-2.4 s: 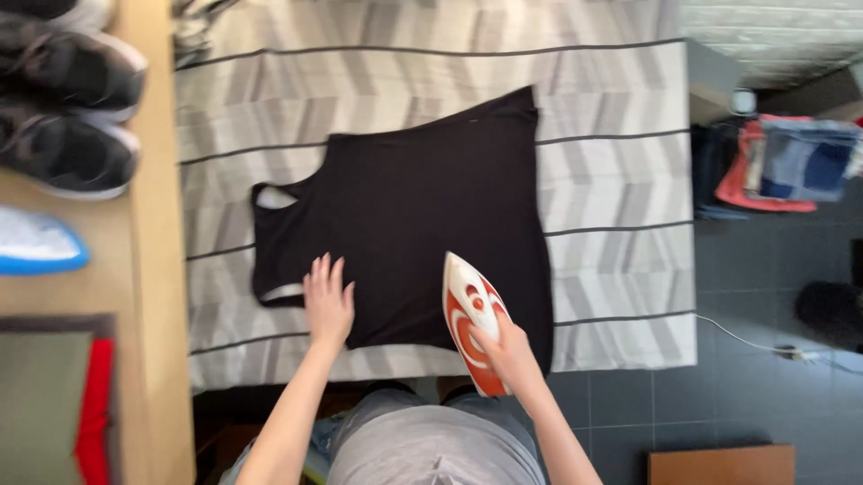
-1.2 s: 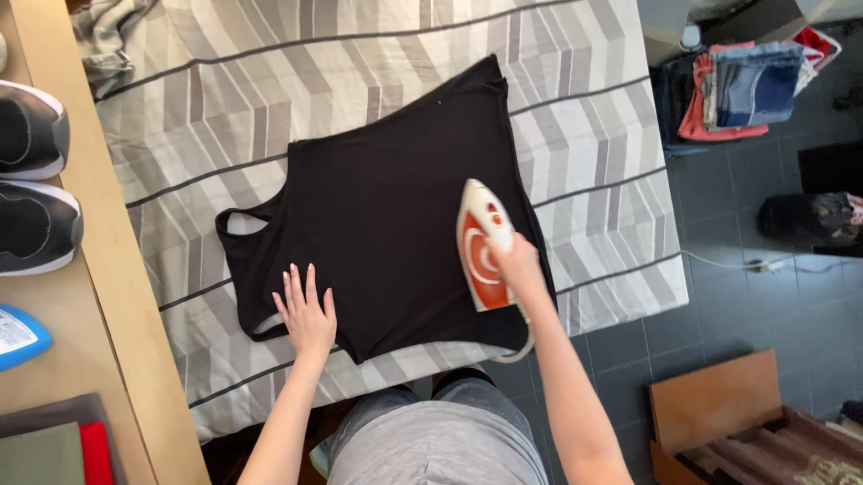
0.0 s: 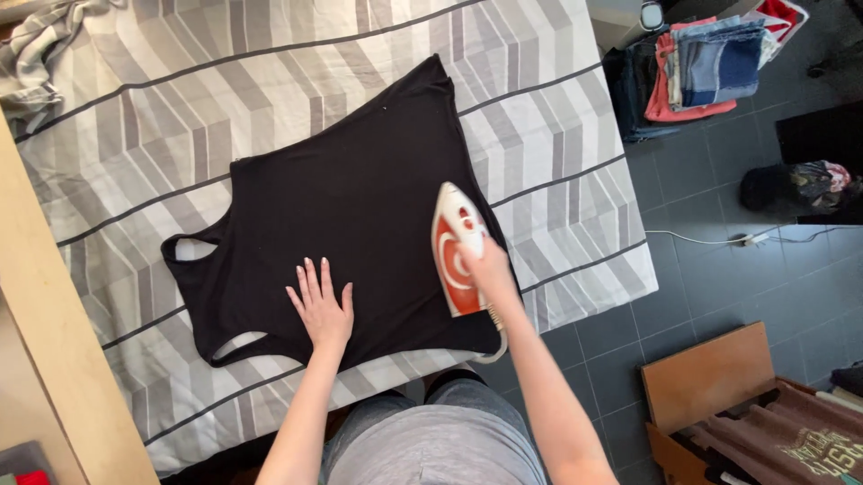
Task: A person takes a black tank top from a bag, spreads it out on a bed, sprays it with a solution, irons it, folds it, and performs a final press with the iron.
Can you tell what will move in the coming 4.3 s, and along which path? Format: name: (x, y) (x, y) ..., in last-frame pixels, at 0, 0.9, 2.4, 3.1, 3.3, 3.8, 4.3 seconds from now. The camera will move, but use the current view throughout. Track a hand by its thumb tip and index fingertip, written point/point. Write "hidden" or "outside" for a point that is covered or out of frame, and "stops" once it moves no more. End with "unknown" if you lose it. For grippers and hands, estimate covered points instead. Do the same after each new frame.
orange and white steam iron: (461, 251) (442, 280) (413, 299) (411, 303) (411, 303) (409, 307) (406, 310)
left hand: (351, 282)/(325, 260) (447, 308)/(446, 293) (425, 329)/(423, 314) (429, 330)/(425, 313) (429, 334)/(424, 315) (429, 333)/(424, 316) (427, 337)/(414, 336)
right hand: (455, 246)/(468, 242) (438, 292)/(450, 304) (411, 320)/(423, 326) (413, 325)/(416, 323) (416, 325)/(417, 317) (415, 329)/(413, 319) (404, 333)/(406, 318)

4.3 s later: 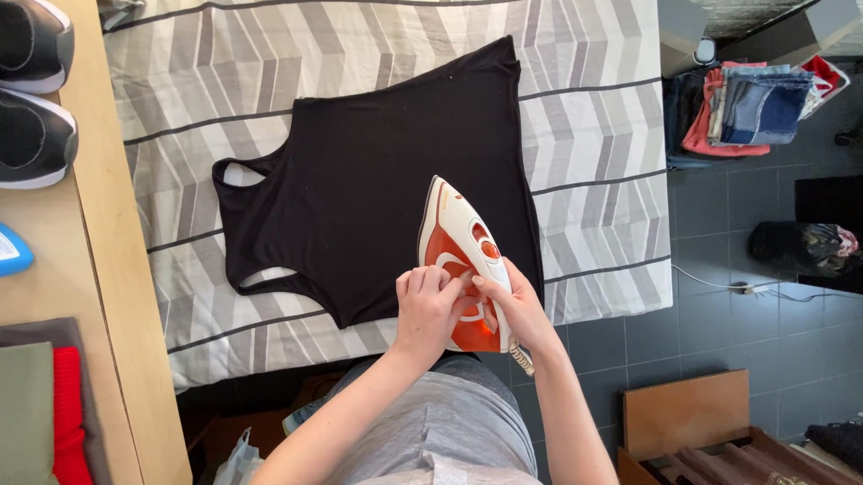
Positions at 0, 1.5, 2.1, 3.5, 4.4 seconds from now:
orange and white steam iron: (464, 261) (485, 239) (433, 254) (533, 253) (540, 322)
left hand: (473, 294)/(461, 291) (377, 252)/(366, 220) (355, 252)/(345, 223) (548, 335)/(546, 339) (375, 329)/(366, 326)
right hand: (468, 277)/(468, 266) (484, 239)/(499, 239) (413, 245)/(431, 237) (524, 264)/(530, 241) (535, 347)/(531, 320)

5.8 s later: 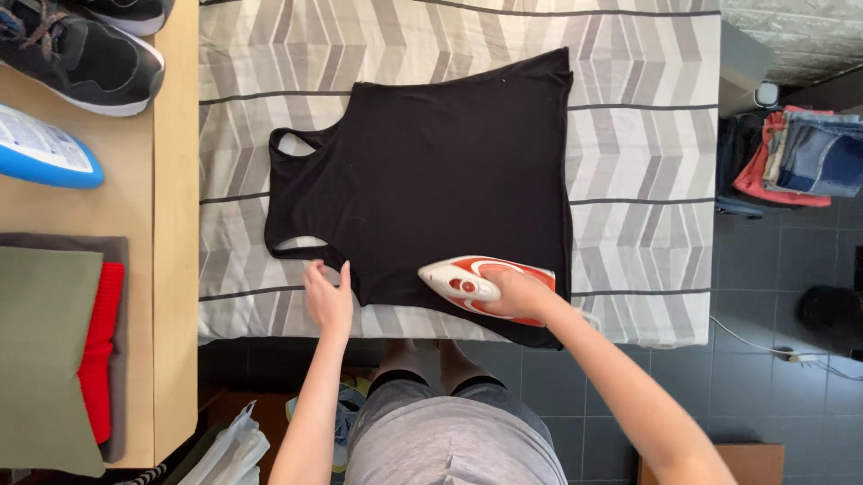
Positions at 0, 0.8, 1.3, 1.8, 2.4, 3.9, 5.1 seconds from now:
orange and white steam iron: (487, 287) (435, 279) (461, 278) (544, 311) (389, 254) (449, 182) (481, 146)
left hand: (349, 265)/(326, 266) (341, 251)/(332, 256) (352, 251)/(342, 240) (366, 229)/(354, 200) (336, 213)/(322, 182) (365, 202)/(354, 174) (411, 199)/(397, 165)
right hand: (480, 310)/(476, 282) (426, 305)/(429, 283) (442, 286)/(459, 266) (527, 305)/(554, 305) (362, 256)/(382, 251) (430, 166)/(451, 170) (468, 130)/(493, 124)

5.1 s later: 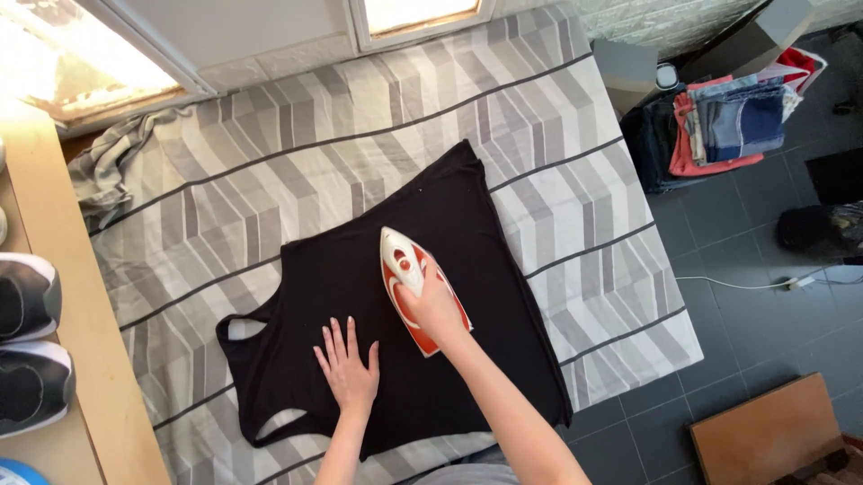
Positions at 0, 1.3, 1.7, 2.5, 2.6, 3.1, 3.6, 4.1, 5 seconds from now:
orange and white steam iron: (419, 288) (457, 212) (428, 268) (365, 298) (358, 294) (325, 285) (326, 293) (345, 286) (294, 350)
left hand: (375, 345)/(348, 320) (373, 345)/(346, 320) (372, 345)/(345, 320) (308, 322)/(277, 301) (298, 324)/(266, 305) (261, 326)/(246, 327) (282, 321)/(262, 305) (258, 329)/(230, 317) (212, 334)/(198, 336)
right hand: (400, 284)/(423, 258) (453, 195)/(470, 169) (420, 259)/(433, 227) (364, 308)/(335, 269) (360, 306)/(327, 268) (329, 298)/(296, 261) (333, 301)/(292, 269) (345, 295)/(309, 260) (301, 366)/(257, 340)

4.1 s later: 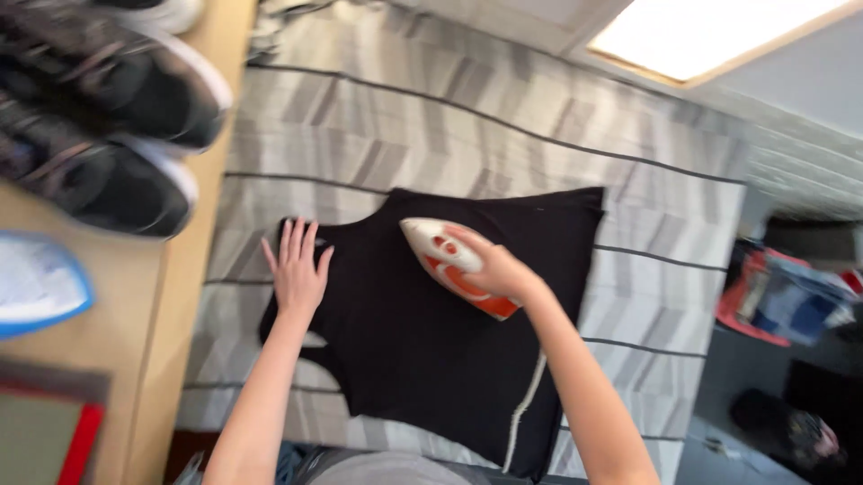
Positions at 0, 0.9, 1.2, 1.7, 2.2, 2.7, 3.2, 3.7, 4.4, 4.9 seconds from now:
orange and white steam iron: (460, 265) (387, 297) (358, 301) (314, 326) (328, 295) (401, 309) (414, 384) (428, 406) (447, 407) (554, 453)
left hand: (334, 248)/(315, 221) (285, 226)/(270, 220) (272, 283)/(252, 286) (255, 320)/(249, 323) (258, 323)/(252, 324) (258, 322)/(251, 323) (258, 321)/(251, 323) (259, 321)/(251, 322) (366, 354)/(366, 330) (428, 371)/(427, 336)
right hand: (455, 273)/(440, 221) (386, 316)/(355, 267) (358, 315)/(331, 267) (305, 344)/(272, 300) (327, 307)/(298, 258) (403, 322)/(391, 269) (416, 414)/(390, 371) (430, 437)/(401, 389) (430, 416)/(446, 366) (550, 462)/(579, 426)

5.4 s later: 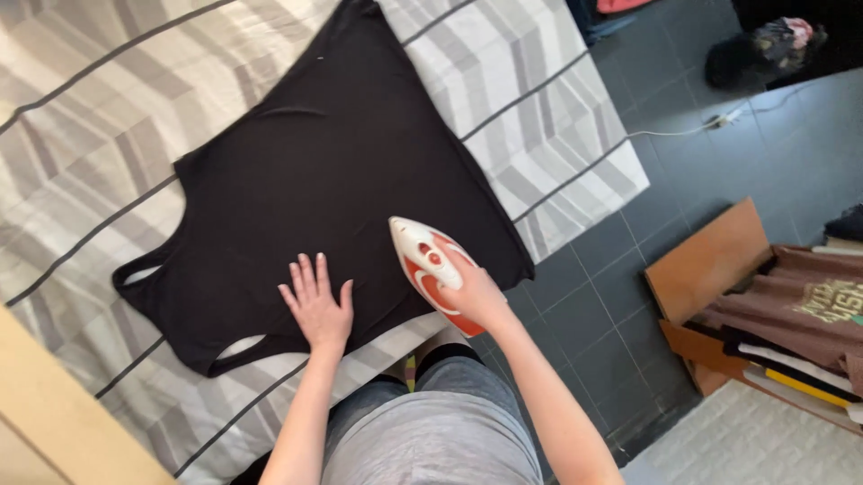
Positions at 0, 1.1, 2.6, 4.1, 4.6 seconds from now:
orange and white steam iron: (440, 273) (399, 207) (386, 100) (565, 47) (571, 118)
left hand: (352, 282)/(321, 257) (308, 256)/(278, 241) (272, 244)/(239, 232) (349, 238)/(308, 222) (383, 278)/(347, 263)
right hand: (435, 286)/(435, 236) (374, 207)/(385, 164) (379, 92)/(385, 41) (569, 75)/(611, 41) (554, 136)/(574, 117)

